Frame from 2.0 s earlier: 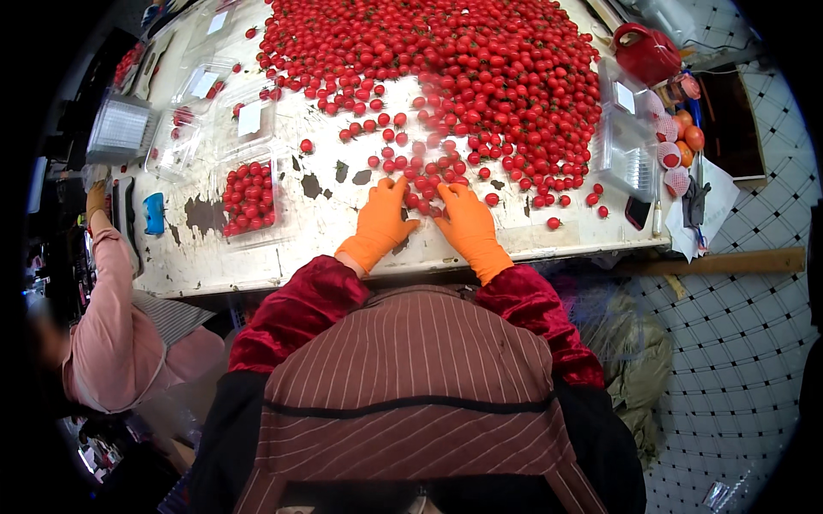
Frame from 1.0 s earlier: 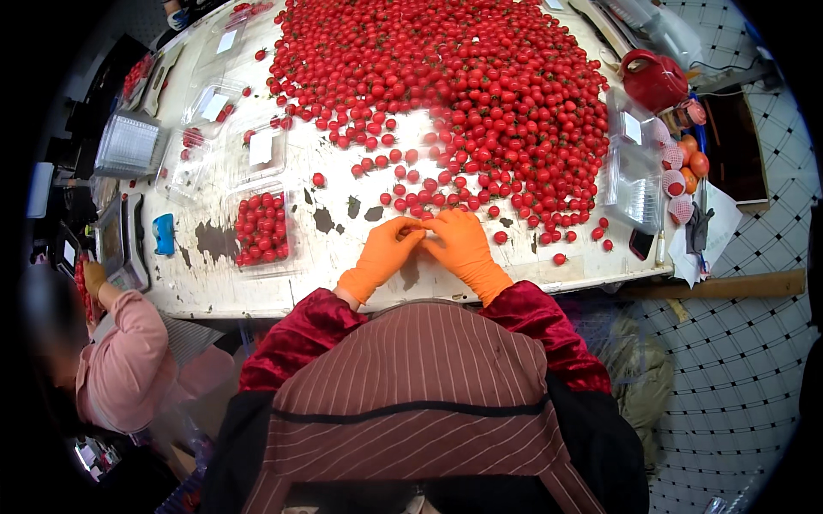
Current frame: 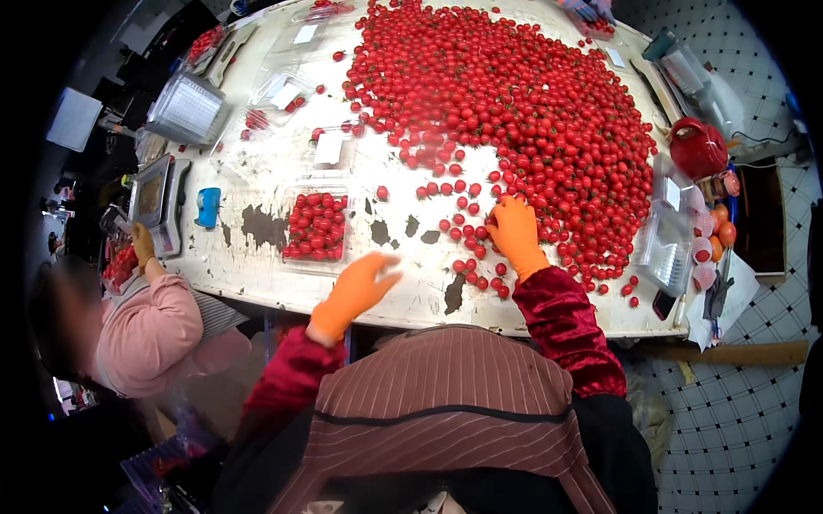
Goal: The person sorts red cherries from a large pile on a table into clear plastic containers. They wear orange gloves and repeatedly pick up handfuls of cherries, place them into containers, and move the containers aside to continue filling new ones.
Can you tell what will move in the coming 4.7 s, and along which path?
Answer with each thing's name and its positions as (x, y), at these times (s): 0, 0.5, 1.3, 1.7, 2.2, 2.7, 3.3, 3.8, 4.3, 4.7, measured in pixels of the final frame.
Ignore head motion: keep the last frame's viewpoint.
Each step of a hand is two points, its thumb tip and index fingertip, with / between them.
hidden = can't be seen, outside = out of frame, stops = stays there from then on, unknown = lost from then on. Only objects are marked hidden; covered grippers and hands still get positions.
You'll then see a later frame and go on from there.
left hand: (396, 274)/(393, 260) (429, 222)/(424, 212) (376, 309)/(375, 305) (346, 333)/(343, 329) (439, 277)/(441, 265) (446, 274)/(450, 261) (422, 227)/(440, 236) (431, 237)/(445, 246) stops
right hand: (489, 225)/(493, 217) (532, 257)/(542, 245) (456, 273)/(456, 244) (458, 275)/(459, 248) (504, 220)/(506, 207) (509, 195)/(512, 188) (453, 255)/(456, 233) (454, 257)/(455, 238) stops

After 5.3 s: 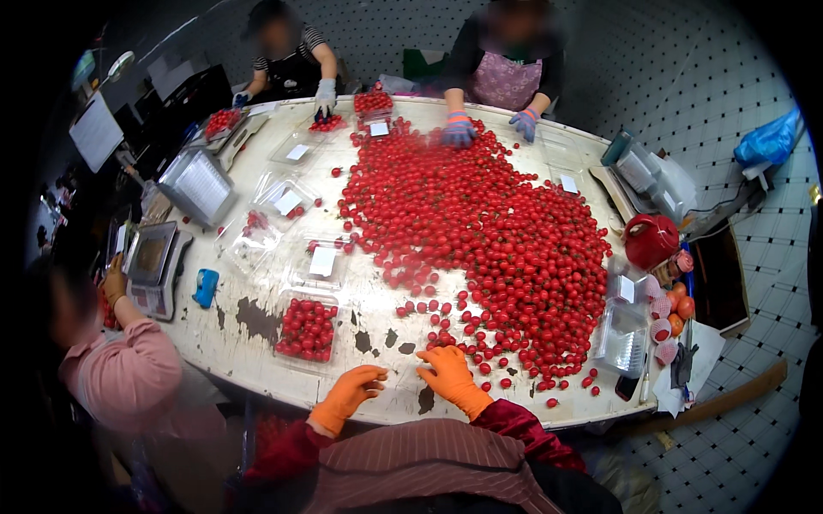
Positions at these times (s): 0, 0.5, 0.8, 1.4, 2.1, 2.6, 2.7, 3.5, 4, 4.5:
handful of red cherry tomatoes: hidden hidden hidden (461, 372) (461, 372) (461, 372) (456, 371) (457, 347) (451, 332) (437, 326)
left hand: (375, 383)/(382, 375) (305, 443)/(300, 442) (351, 408)/(348, 400) (414, 396)/(412, 373) (447, 344)/(445, 332) (434, 377)/(430, 333) (438, 393)/(440, 340) (456, 359)/(461, 332) (444, 314)/(458, 315) (433, 310)/(451, 307)
right hand: (419, 370)/(419, 355) (407, 371)/(405, 357) (421, 370)/(420, 354) (497, 397)/(514, 373) (485, 397)/(506, 371) (468, 405)/(498, 367) (459, 404)/(485, 364) (463, 354)/(464, 332) (452, 332)/(449, 314) (443, 324)/(441, 308)

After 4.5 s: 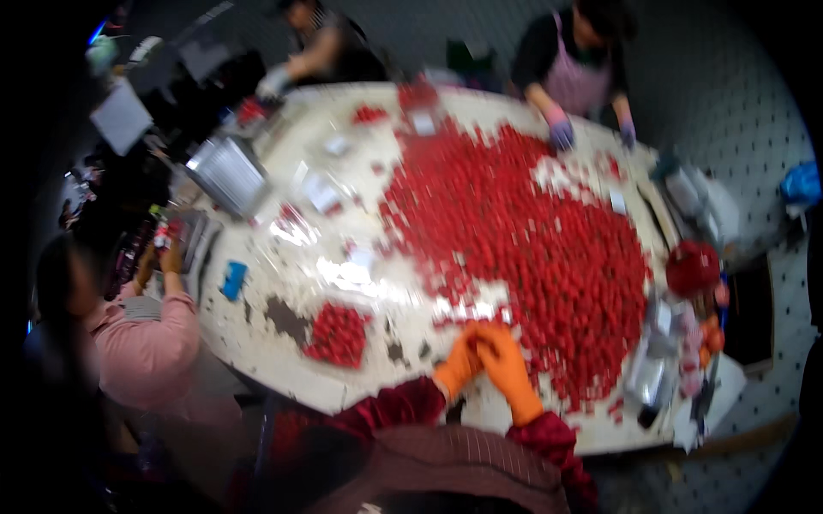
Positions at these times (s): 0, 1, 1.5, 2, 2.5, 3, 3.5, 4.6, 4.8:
handful of red cherry tomatoes: (478, 344) (391, 326) hidden hidden hidden hidden hidden hidden hidden
handful of red cherry tomatoes: hidden hidden hidden hidden hidden hidden (474, 326) (486, 363) (496, 366)
single red cherry tomato: hidden (469, 356) (469, 356) (469, 356) (469, 356) (469, 356) (469, 356) (437, 381) (431, 385)
left hand: (475, 324)/(493, 324) (370, 305)/(392, 293) (316, 308)/(321, 301) (427, 333)/(427, 324) (357, 325)/(354, 318) (345, 321)/(350, 312) (304, 422)/(303, 415) (463, 383)/(471, 346) (431, 406)/(432, 359)
right hand: (486, 345)/(485, 328) (508, 353)/(507, 340) (493, 351)/(492, 339) (483, 349)/(493, 319) (485, 352)/(496, 323) (486, 352)/(497, 322) (486, 350)/(497, 321) (491, 389)/(507, 360) (514, 399)/(542, 368)

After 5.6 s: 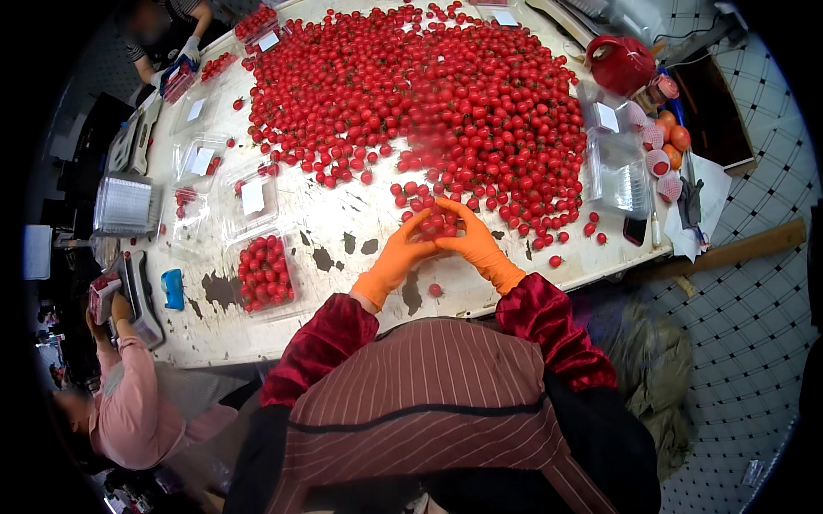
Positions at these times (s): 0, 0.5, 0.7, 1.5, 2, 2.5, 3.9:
handful of red cherry tomatoes: (436, 224) (401, 214) (394, 207) (393, 217) (387, 210) (388, 217) hidden
left hand: (431, 241)/(432, 211) (371, 198)/(399, 183) (361, 195)/(389, 173) (361, 196)/(395, 176) (358, 197)/(389, 173) (365, 203)/(392, 178) (371, 260)/(363, 229)
right hand: (438, 243)/(437, 203) (428, 205)/(419, 185) (451, 206)/(448, 188) (411, 200)/(413, 177) (393, 234)/(389, 210) (388, 230)/(387, 204) (445, 286)/(439, 266)

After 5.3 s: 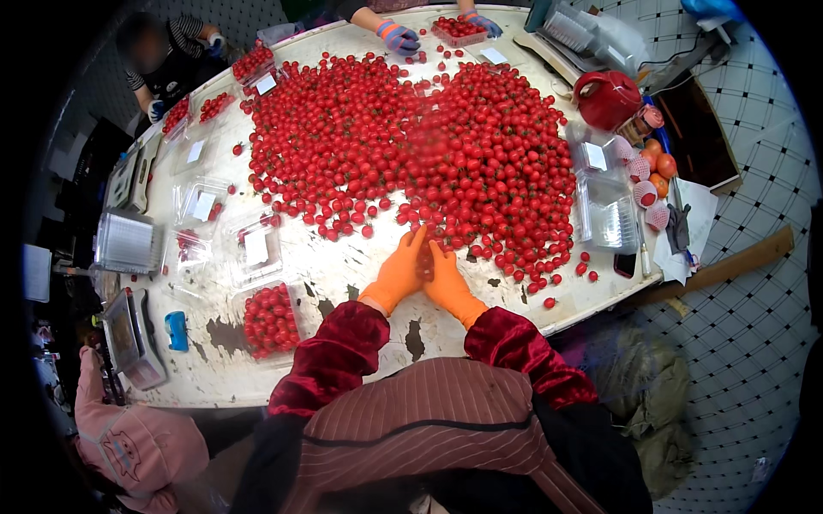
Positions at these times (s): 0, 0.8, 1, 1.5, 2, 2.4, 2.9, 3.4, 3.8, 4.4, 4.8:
handful of red cherry tomatoes: (426, 261) (382, 282) (383, 275) (341, 300) (262, 320) hidden hidden hidden hidden hidden hidden
left hand: (427, 277)/(425, 230) (370, 254)/(400, 248) (361, 261)/(387, 251) (322, 285)/(336, 269) (278, 319)/(265, 296) (341, 357)/(354, 341) (327, 419)/(314, 409) (412, 292)/(387, 250) (422, 293)/(405, 240) (413, 295)/(391, 243) (423, 296)/(405, 241)
right hand: (424, 277)/(431, 243) (388, 287)/(376, 263) (402, 260)/(395, 242) (438, 248)/(438, 238) (412, 268)/(413, 254) (352, 367)/(329, 349) (425, 268)/(423, 232) (414, 289)/(410, 255) (497, 257)/(526, 230) (485, 278)/(495, 250) (475, 284)/(500, 247)

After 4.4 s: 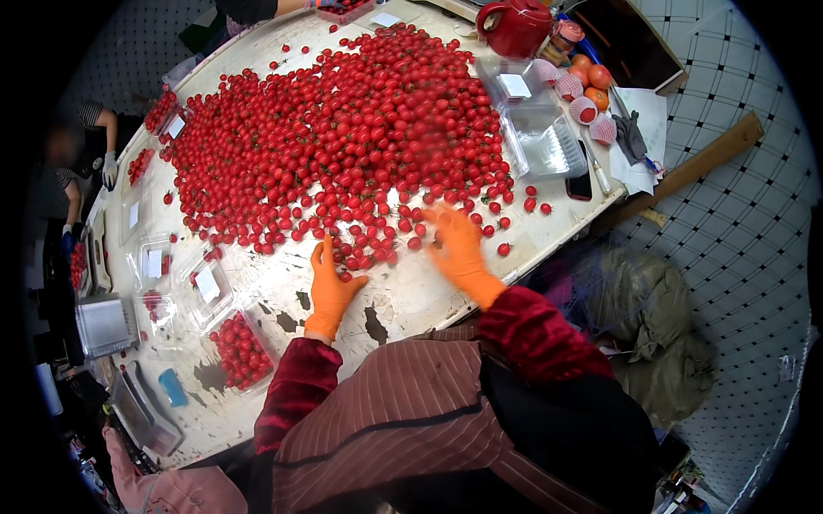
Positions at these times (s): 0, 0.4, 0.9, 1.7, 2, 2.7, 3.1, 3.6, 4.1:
empty clear plastic clamshell container: (530, 117) (530, 117) (530, 117) (530, 117) (530, 117) (530, 117) (533, 114) (532, 107) (410, 99)
left hand: (364, 281)/(326, 236) (374, 279)/(339, 231) (375, 273)/(337, 233) (374, 273)/(338, 233) (358, 272)/(326, 235) (340, 283)/(317, 262) (338, 287)/(308, 268) (336, 288)/(307, 269) (346, 290)/(320, 263)
right hand: (427, 243)/(428, 212) (423, 251)/(438, 206) (513, 203)/(521, 186) (364, 247)/(374, 210) (348, 247)/(341, 215) (517, 138)/(522, 143) (535, 133)/(535, 138) (562, 115)/(565, 115) (418, 143)/(422, 129)

